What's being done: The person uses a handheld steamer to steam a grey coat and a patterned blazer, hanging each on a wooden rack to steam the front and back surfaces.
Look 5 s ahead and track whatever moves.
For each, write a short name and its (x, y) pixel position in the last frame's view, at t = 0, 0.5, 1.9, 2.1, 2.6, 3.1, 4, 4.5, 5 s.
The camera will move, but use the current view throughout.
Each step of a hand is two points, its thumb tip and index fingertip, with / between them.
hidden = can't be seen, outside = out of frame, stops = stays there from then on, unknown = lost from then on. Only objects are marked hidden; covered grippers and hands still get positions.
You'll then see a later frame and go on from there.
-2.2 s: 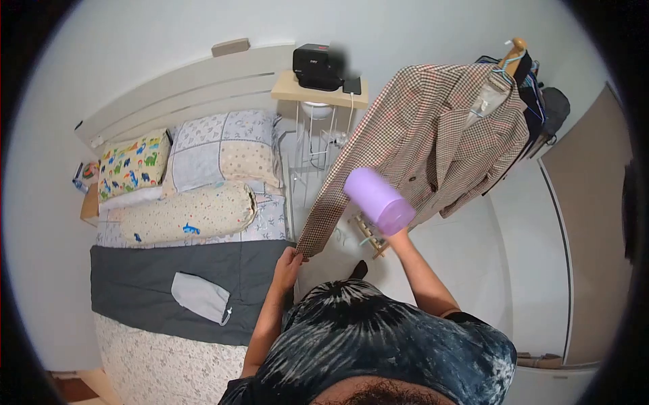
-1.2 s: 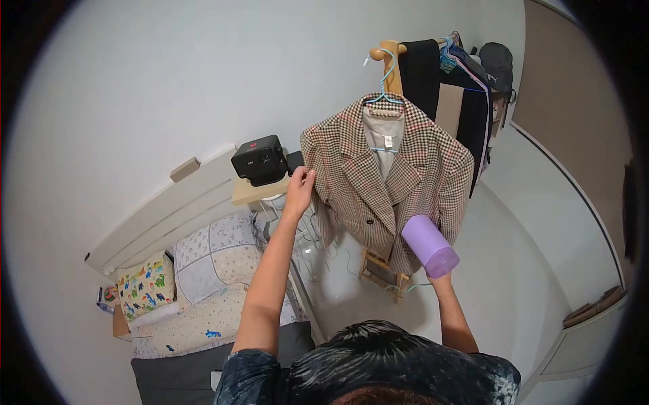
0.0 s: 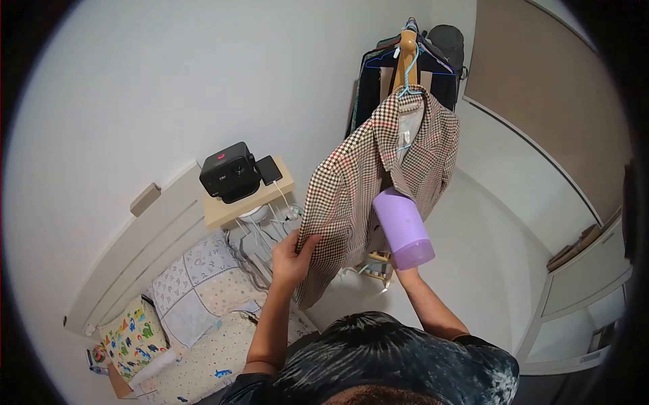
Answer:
purple handheld steamer: hidden hidden (394, 255) (387, 268) (394, 254) (362, 260) (415, 208) (411, 203) (406, 196)
left hand: (316, 236)/(309, 238) (291, 240)/(288, 240) (290, 242)/(288, 242) (290, 242)/(289, 242) (292, 243)/(289, 243) (296, 244)/(293, 246) (299, 239)/(298, 238) stops

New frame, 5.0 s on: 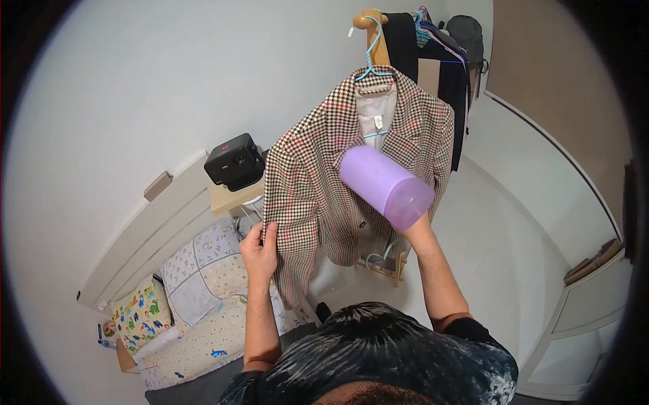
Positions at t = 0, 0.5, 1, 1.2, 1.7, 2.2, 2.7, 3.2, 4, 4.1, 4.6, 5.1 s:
purple handheld steamer: (385, 186) (373, 167) (353, 180) (354, 175) (350, 180) (336, 195) (331, 224) (320, 232) (316, 231) (313, 250) (327, 197) (314, 256)
patterned houndstooth blazer: (353, 182) (353, 185) (350, 180) (353, 180) (355, 178) (362, 168) (374, 166) (368, 171) (368, 168) (368, 169) (369, 165) (362, 174)
left hand: (273, 224)/(272, 225) (275, 225)/(275, 222) (276, 227)/(275, 230) (275, 229)/(274, 229) (287, 237)/(281, 234) (285, 248)/(281, 245) (303, 273)/(302, 273) (291, 279)/(292, 281) (288, 279)/(289, 282) (286, 277)/(288, 280) (278, 279)/(286, 277) (283, 285)/(289, 281)
right hand: (382, 199)/(387, 184) (367, 186)/(373, 167) (351, 193)/(354, 171) (352, 188)/(356, 170) (348, 193)/(350, 173) (337, 206)/(340, 191) (331, 236)/(333, 219) (322, 241)/(323, 228) (317, 236)/(313, 226) (317, 249)/(313, 240) (323, 214)/(324, 202) (316, 261)/(317, 247)

